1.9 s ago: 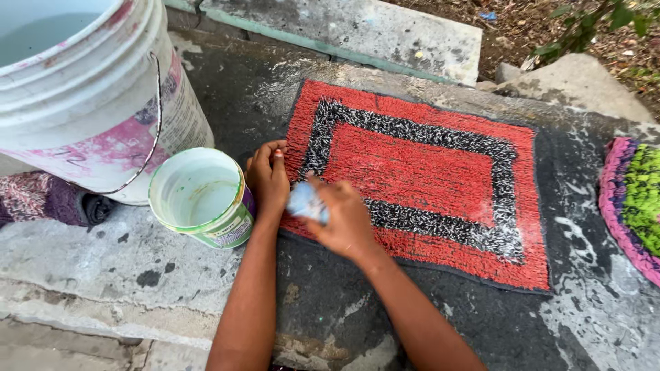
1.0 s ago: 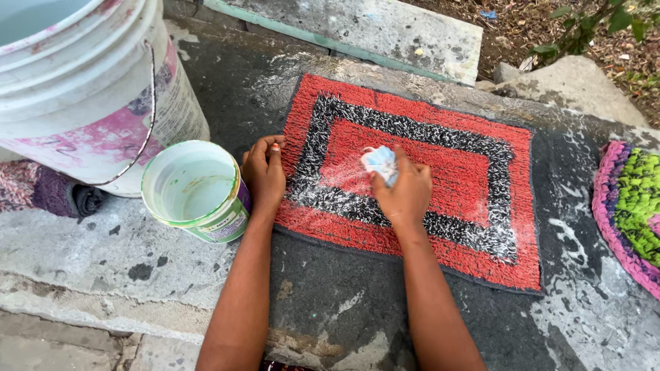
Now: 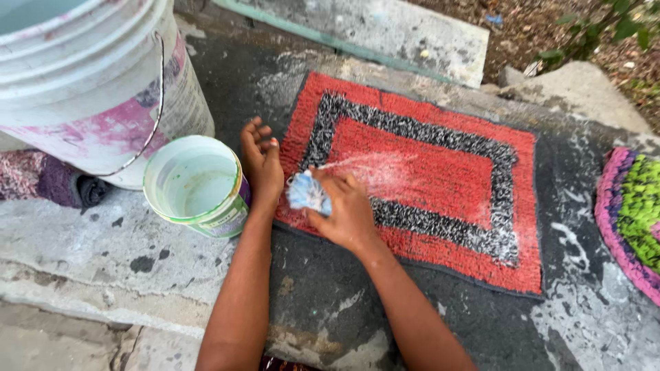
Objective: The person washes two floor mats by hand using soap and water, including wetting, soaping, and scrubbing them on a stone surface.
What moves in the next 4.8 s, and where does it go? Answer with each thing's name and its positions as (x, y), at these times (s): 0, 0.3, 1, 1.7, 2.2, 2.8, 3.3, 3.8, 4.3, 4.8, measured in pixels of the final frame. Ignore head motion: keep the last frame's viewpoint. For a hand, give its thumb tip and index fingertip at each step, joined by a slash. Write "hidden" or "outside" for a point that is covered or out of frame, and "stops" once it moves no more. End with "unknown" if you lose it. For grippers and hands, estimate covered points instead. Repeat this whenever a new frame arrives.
blue soap bar wrapped in white cloth: (308, 194) (386, 165) (389, 160) (379, 162) (312, 194) (389, 158) (334, 162) (317, 172) (404, 150) (300, 180)
left hand: (273, 141)/(260, 121) (247, 140)/(236, 126) (250, 140)/(249, 129) (256, 144)/(255, 134) (259, 143)/(260, 136) (262, 137)/(260, 131) (263, 139)/(260, 132) (264, 141)/(262, 134) stops
right hand: (307, 210)/(318, 169) (374, 175)/(398, 146) (379, 170)/(404, 146) (367, 176)/(394, 147) (313, 211)/(326, 170) (378, 168)/(406, 145) (334, 184)/(349, 143) (324, 197)/(331, 154) (393, 168)/(422, 137) (304, 201)/(315, 157)

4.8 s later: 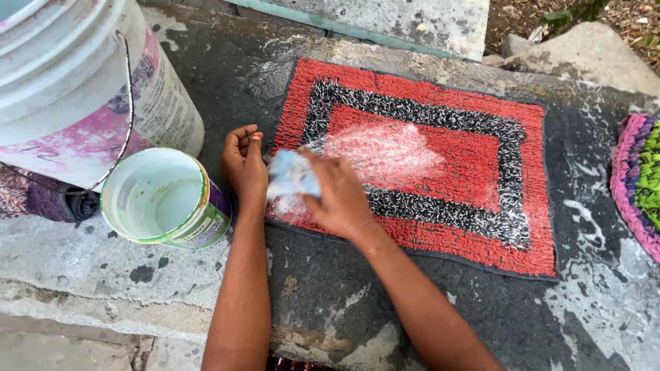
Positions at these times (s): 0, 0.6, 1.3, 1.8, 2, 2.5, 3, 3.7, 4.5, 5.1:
blue soap bar wrapped in white cloth: (294, 175) (395, 138) (306, 74) (302, 88) (286, 112) (367, 97) (421, 166) stops
small green and purple paint tub: (165, 199) (165, 199) (165, 199) (165, 199) (165, 199) (165, 199) (165, 199) (165, 199) (346, 262) (359, 244)
left hand: (256, 135)/(255, 130) (258, 134)/(256, 132) (253, 137)/(254, 134) (252, 140)/(254, 136) (253, 138)/(255, 133) (243, 141)/(245, 135) (247, 140)/(249, 135) (220, 209)/(204, 185) (367, 273)/(377, 255) (369, 250)/(383, 225)
right hand: (300, 197)/(308, 151) (384, 151)/(415, 117) (311, 91)/(310, 53) (313, 103)/(304, 81) (299, 125)/(295, 108) (365, 121)/(374, 86) (417, 185)/(426, 150) (421, 179)/(438, 147) (423, 181)/(441, 150) (424, 182)/(442, 152)

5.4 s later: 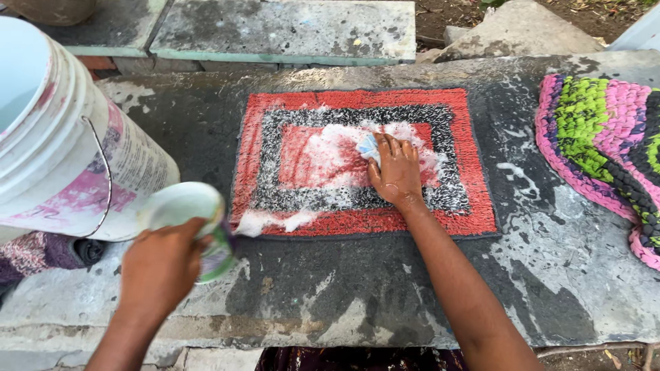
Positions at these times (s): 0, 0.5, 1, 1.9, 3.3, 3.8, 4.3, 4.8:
blue soap bar wrapped in white cloth: (370, 148) (374, 147) (368, 149) (426, 186) (408, 172) (295, 204) (355, 152) (452, 120)
small green and purple paint tub: (193, 232) (165, 220) stops
left hand: (202, 243)/(203, 224) (209, 234)/(193, 203) (267, 178)/(264, 170) (260, 166)/(263, 163) stops
right hand: (372, 163)/(379, 133) (376, 160)/(383, 131) (370, 159)/(375, 134) (429, 202)/(424, 187) (413, 195)/(418, 187) (319, 223)/(304, 193) (355, 164)/(367, 144) (441, 128)/(464, 112)

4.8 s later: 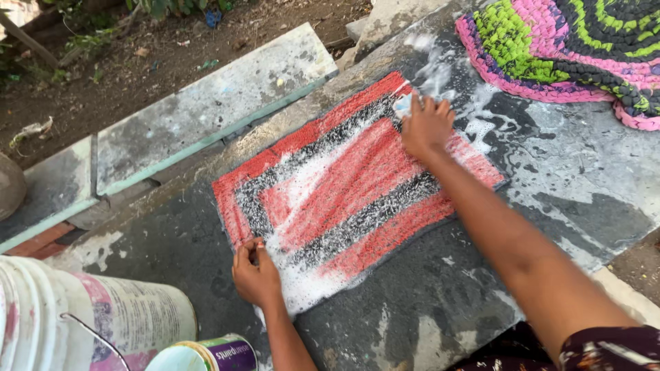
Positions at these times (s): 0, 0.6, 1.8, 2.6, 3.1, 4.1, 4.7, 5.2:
blue soap bar wrapped in white cloth: (409, 107) (365, 107) (247, 170) (411, 134) (506, 122) (494, 126) stops
left hand: (260, 244)/(260, 241) (257, 244)/(253, 247) (262, 243)/(259, 246) (263, 243)/(259, 244) (234, 251)/(236, 251) (225, 260)/(224, 254) (225, 260)/(226, 258) (284, 243)/(273, 233)
right hand: (404, 119)/(416, 96) (373, 121)/(372, 104) (262, 174)/(258, 157) (421, 147)/(416, 119) (456, 139)/(476, 98) (291, 242)/(285, 228) (292, 234)/(289, 205) (308, 244)/(304, 219)

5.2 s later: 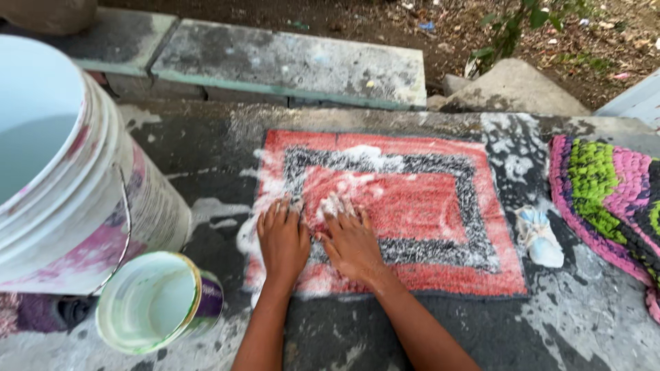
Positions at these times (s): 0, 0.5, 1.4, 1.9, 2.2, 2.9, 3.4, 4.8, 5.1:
left hand: (303, 222)/(297, 207) (309, 221)/(302, 197) (305, 223)/(300, 209) (303, 224)/(298, 213) (302, 222)/(298, 212) (302, 223)/(297, 212) (303, 216)/(271, 191) (299, 217)/(276, 201) (300, 215)/(272, 192)
right hand: (322, 236)/(329, 212) (321, 232)/(330, 206) (319, 226)/(333, 191) (320, 232)/(328, 203) (318, 224)/(330, 191) (318, 228)/(326, 204) (317, 227)/(327, 202) (312, 218)/(331, 184) (318, 220)/(336, 187)

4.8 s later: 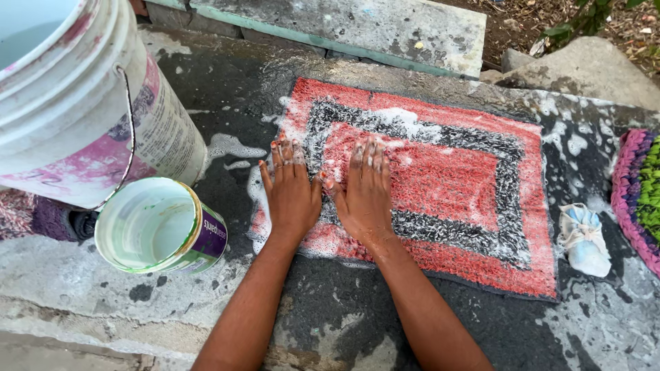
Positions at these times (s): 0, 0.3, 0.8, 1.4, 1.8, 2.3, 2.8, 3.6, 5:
left hand: (317, 177)/(295, 158) (318, 175)/(292, 147) (319, 178)/(294, 150) (318, 175)/(290, 146) (323, 182)/(301, 151) (295, 155)/(294, 145) (253, 150)/(266, 144) (262, 145)/(276, 140) (266, 150)/(280, 147)
right hand: (329, 180)/(355, 148) (335, 183)/(360, 152) (357, 174)/(385, 145) (358, 178)/(382, 153) (356, 180)/(381, 157) (324, 192)/(342, 166) (355, 176)/(371, 147) (359, 180)/(366, 157) (302, 209)/(312, 170)

